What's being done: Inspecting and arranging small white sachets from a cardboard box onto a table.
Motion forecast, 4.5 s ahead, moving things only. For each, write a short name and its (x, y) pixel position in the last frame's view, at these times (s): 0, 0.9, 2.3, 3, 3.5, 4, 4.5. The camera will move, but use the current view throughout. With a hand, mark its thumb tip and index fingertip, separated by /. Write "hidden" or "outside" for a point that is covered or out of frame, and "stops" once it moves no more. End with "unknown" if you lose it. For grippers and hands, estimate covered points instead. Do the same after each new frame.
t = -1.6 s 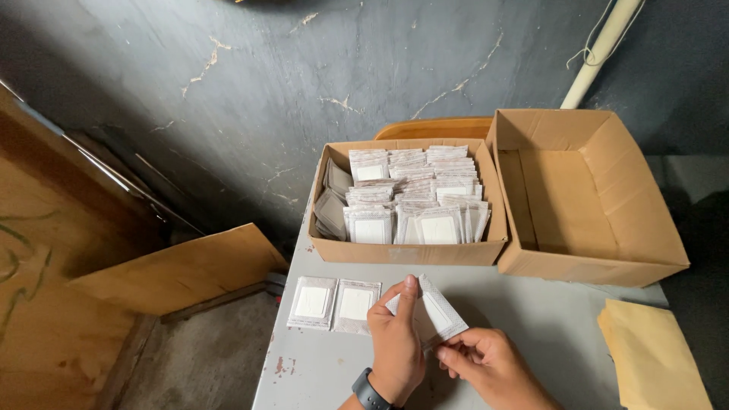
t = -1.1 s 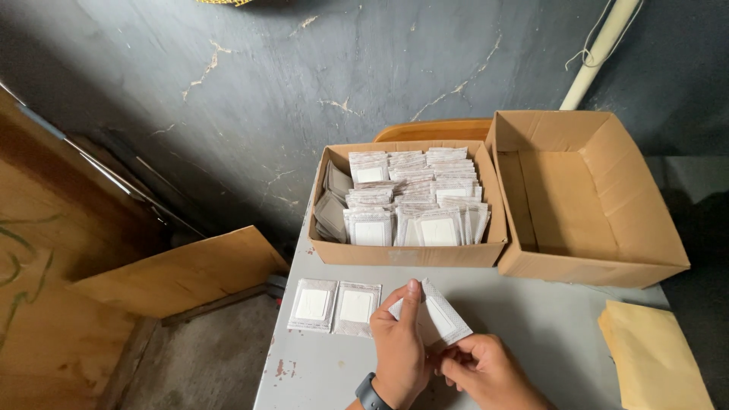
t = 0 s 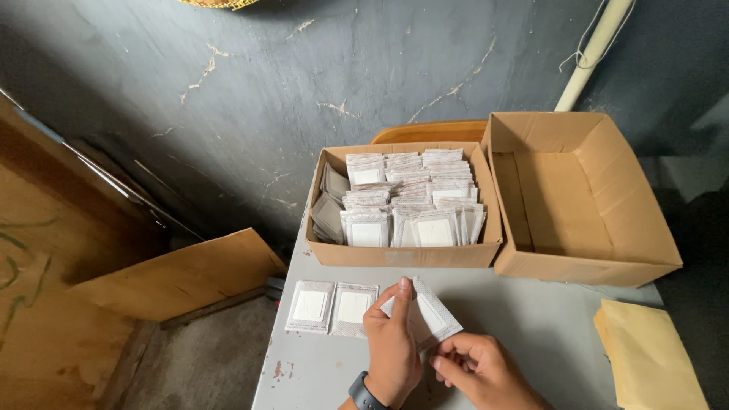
white sachet: (425, 314) (353, 297) (360, 307) (353, 309) stops
white sachet: (367, 232) (367, 232) (367, 232) (367, 232) (376, 229) (409, 258) (444, 308)
left hand: (405, 281)/(416, 295) (363, 303)/(350, 273) (378, 312)/(365, 300) (369, 227)/(371, 221) (369, 224)/(376, 222) (387, 233)/(388, 236) (445, 326)/(434, 306)
right hand: (435, 362)/(443, 373) (449, 340)/(449, 332) (444, 345)/(444, 344) (446, 343)/(447, 342) (450, 342)/(449, 340) (448, 342)/(448, 327) (468, 317)/(465, 333)

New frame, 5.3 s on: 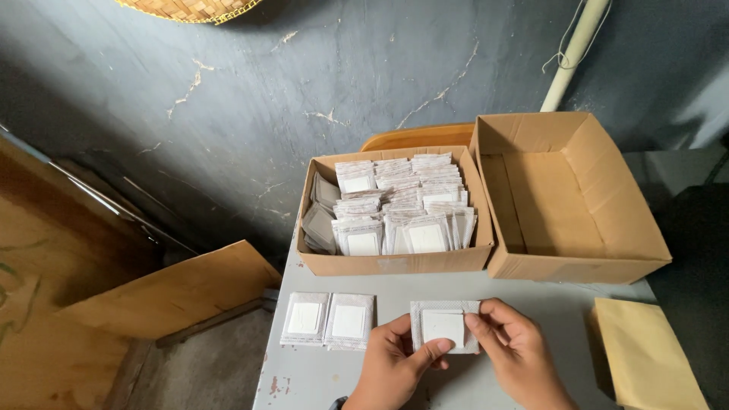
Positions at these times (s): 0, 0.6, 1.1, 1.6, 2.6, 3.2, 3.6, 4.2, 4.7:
white sachet: (444, 327) (443, 339) (413, 345) (405, 325) (396, 315) stops
white sachet: (426, 237) (426, 237) (426, 237) (426, 237) (426, 237) (435, 215) (438, 312) (440, 339) (434, 340)
left hand: (450, 342)/(449, 325) (432, 326)/(425, 350) (416, 336)/(402, 320) (418, 347)/(411, 322) (395, 294)/(405, 269) (419, 212)/(424, 213) (417, 303)/(418, 306) (438, 327)/(428, 329) (430, 323)/(427, 325)
right hand: (471, 319)/(468, 329) (462, 326)/(461, 335) (451, 341)/(461, 346) (447, 343)/(453, 343) (446, 344)/(452, 343) (458, 332)/(465, 332) (477, 316)/(468, 312) (457, 324)/(458, 333) (454, 335)/(451, 333)

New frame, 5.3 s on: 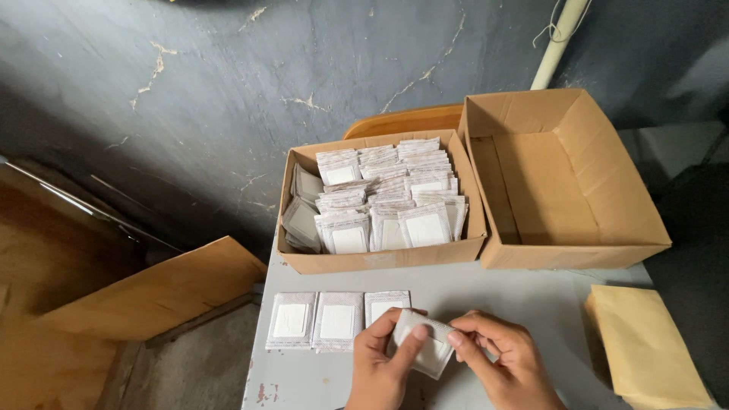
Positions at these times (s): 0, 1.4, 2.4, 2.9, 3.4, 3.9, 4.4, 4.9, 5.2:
white sachet: (424, 343) (422, 352) (436, 351) (450, 335) (447, 337) (448, 327) (443, 324) (448, 329) (450, 332)
left hand: (422, 327)/(426, 317) (418, 329)/(417, 336) (421, 334)/(418, 337) (445, 345)/(448, 346) (433, 334)/(433, 352) (447, 348)/(447, 340) (418, 328)/(418, 342) (420, 331)/(418, 311) (420, 334)/(426, 333)
right hand: (452, 336)/(446, 344) (445, 356)/(460, 364) (451, 343)/(454, 342) (477, 319)/(463, 326) (476, 319)/(479, 352) (481, 317)/(478, 347) (459, 338)/(458, 354) (435, 359)/(427, 352) (435, 356)/(435, 366)

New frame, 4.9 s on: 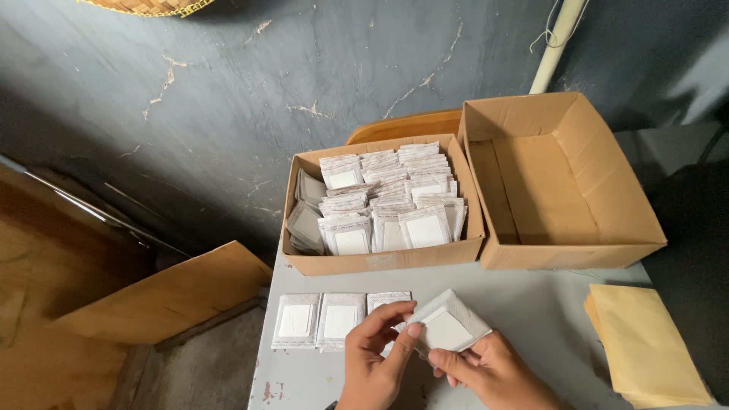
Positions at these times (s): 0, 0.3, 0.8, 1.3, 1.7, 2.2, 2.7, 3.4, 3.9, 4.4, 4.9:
white sachet: (447, 326) (448, 329) (452, 325) (435, 323) (395, 317) (393, 316) stops
white sachet: (425, 229) (425, 229) (425, 229) (425, 229) (425, 229) (425, 229) (425, 229) (425, 229) (425, 229) (429, 216) (411, 214)
left hand: (418, 327)/(416, 308) (417, 330)/(424, 329) (412, 327)/(421, 332) (415, 326)/(413, 295) (390, 320)/(395, 304) (418, 333)/(401, 298) (424, 345)/(417, 327) (426, 345)/(418, 328) (405, 308)/(408, 295) (420, 218)/(431, 202) (391, 206)/(393, 211)
right hand: (434, 356)/(427, 349) (434, 353)/(435, 363) (438, 347)/(429, 354) (449, 332)/(442, 336) (440, 339)/(445, 346) (438, 341)/(442, 348) (437, 341)/(441, 348) (436, 343)/(440, 350) (435, 342)/(443, 348) (443, 335)/(454, 342) (453, 321)/(458, 326)

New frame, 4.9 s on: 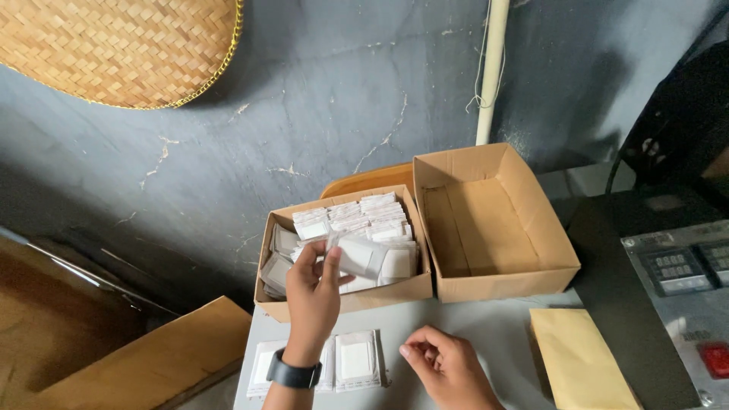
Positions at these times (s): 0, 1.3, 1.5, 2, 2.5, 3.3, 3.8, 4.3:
white sachet: (357, 256) (400, 365) (402, 359) (408, 358) (398, 346) (406, 346) (402, 367) (397, 384)
left hand: (337, 251)/(341, 255) (377, 344)/(382, 344) (376, 339)/(386, 338) (373, 353)/(379, 340) (369, 346)/(373, 345) outside/(382, 396) (357, 399)/(357, 370) (343, 381)/(353, 361)
right hand: (404, 350)/(409, 355) (417, 340)/(414, 350) (419, 337)/(414, 345) (420, 347)/(408, 346) (400, 358)/(397, 343) (411, 352)/(412, 348) (410, 369)/(408, 366) (411, 392)/(400, 383)

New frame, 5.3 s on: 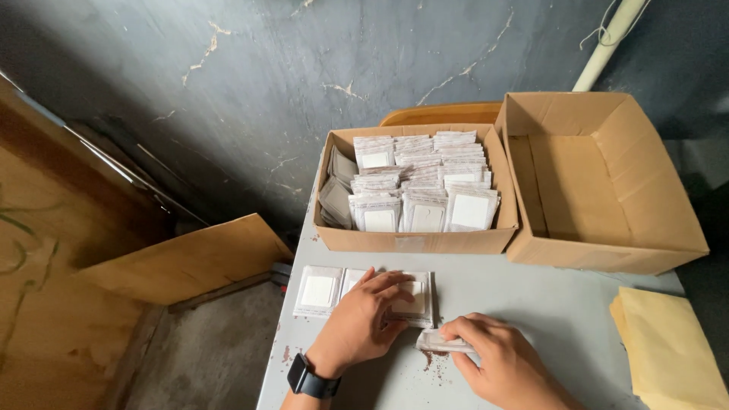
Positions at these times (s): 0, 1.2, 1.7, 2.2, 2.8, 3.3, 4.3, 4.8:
white sachet: (444, 341) (462, 344) (451, 350) (441, 345) (440, 350) (436, 363) (437, 375) (399, 398)
left hand: (403, 327)/(414, 307) (407, 329)/(414, 306) (399, 319)/(412, 300) (401, 318)/(413, 299) (405, 322)/(413, 300) (414, 329)/(417, 293) stops
right hand: (465, 355)/(450, 342) (483, 353)/(469, 339) (471, 357)/(456, 344) (459, 355)/(447, 343) (460, 359)/(445, 348) (456, 369)/(440, 357) (453, 376)/(434, 368) (414, 393)/(414, 405)

